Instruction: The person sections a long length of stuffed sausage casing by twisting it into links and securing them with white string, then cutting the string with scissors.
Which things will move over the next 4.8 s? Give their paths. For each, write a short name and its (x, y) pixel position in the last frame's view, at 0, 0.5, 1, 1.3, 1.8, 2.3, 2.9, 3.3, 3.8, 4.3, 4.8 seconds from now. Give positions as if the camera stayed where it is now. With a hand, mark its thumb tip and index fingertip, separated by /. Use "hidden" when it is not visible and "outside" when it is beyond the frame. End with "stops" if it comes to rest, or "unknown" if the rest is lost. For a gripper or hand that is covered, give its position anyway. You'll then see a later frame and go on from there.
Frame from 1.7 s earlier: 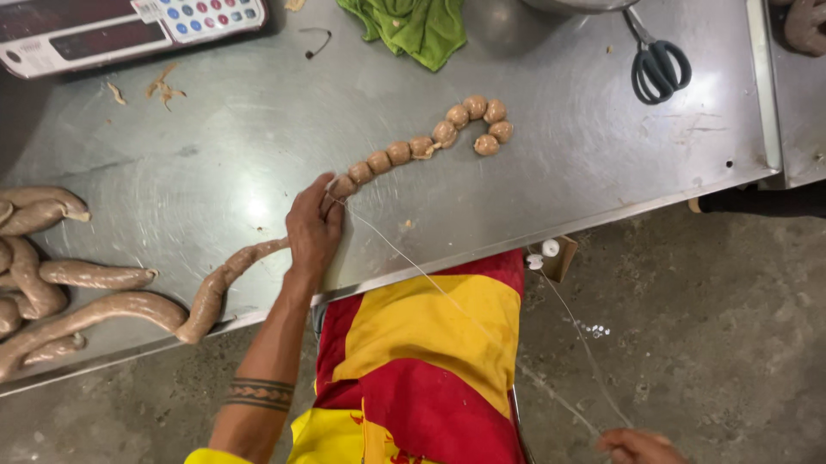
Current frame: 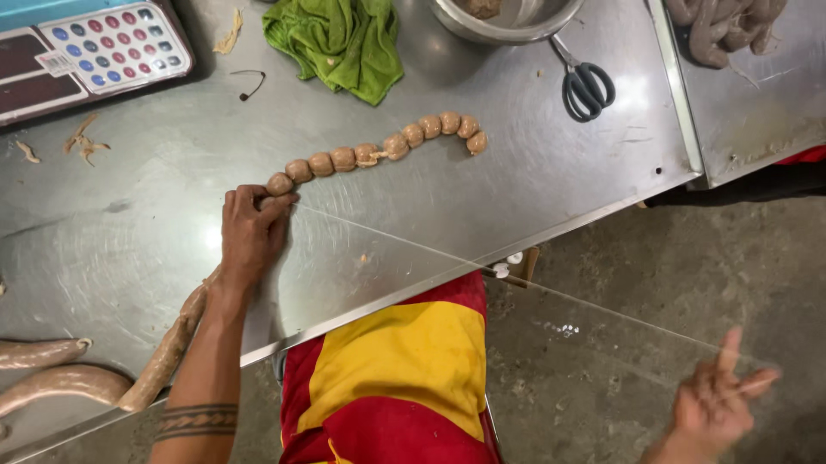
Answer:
long partly linked sausage: (280, 186) (287, 217) (271, 206) (288, 226) (266, 210) (272, 181) (286, 192) (307, 179) (281, 181) (310, 178) (290, 184)
white string: (497, 272) (364, 210) (440, 302) (465, 336) (398, 293) (392, 291) (473, 217) (400, 203) (453, 291) (421, 243) (399, 262)
left hand: (285, 207)/(292, 195) (279, 229)/(229, 188) (272, 223)/(256, 207) (280, 247)/(300, 233) (280, 241)/(275, 211) (267, 189)/(262, 203) (280, 206)/(273, 218) (289, 213)/(287, 212) (281, 196)/(276, 208) (287, 220)/(287, 208) (288, 228)/(292, 198)
right hand: (706, 377)/(744, 361) (363, 144)/(360, 142) (609, 370)/(598, 382) (625, 412)/(616, 414) (564, 268)/(581, 247) (523, 192)/(558, 160) (674, 212)/(679, 206) (291, 220)/(282, 206) (641, 338)/(648, 329) (308, 205)/(275, 188) (475, 276)/(476, 247)

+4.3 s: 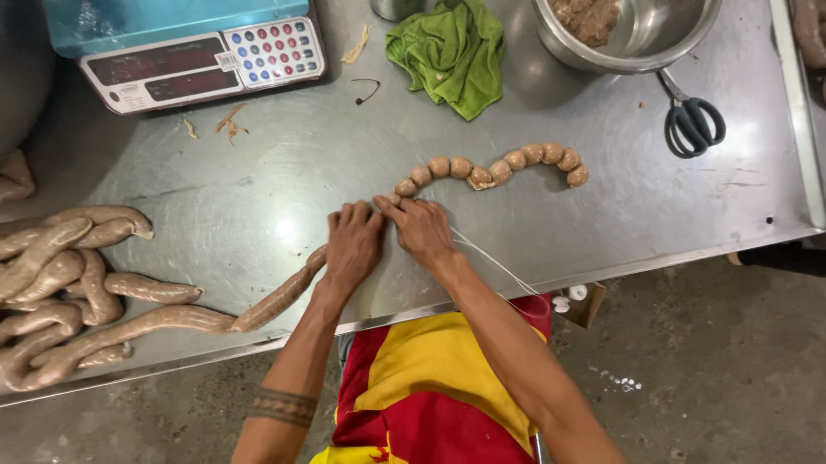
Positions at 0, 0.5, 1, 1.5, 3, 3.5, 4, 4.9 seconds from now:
long partly linked sausage: (404, 189) (385, 193) (360, 229) (375, 200) (381, 208) (373, 187) (353, 189) (359, 220)
white string: (497, 264) (472, 279) (484, 273) (537, 347) hidden (506, 297) (520, 331) (411, 271)
dark-handled scissors: (689, 116) (689, 116) (689, 116) (689, 116) (689, 116) (689, 116) (689, 116) (507, 281)
left hand: (377, 224)/(379, 213) (376, 231)/(385, 205) (345, 243)/(343, 235) (383, 217)/(391, 208) (347, 197)/(345, 187) (370, 202)/(364, 179) (367, 236)/(341, 190) (335, 246)/(341, 252)
right hand: (399, 213)/(374, 194) (544, 306)/(548, 278) (581, 375)/(573, 375) outside (352, 264)/(347, 259) (649, 441)/(638, 436) (721, 339)/(719, 348) (554, 263)/(501, 268)

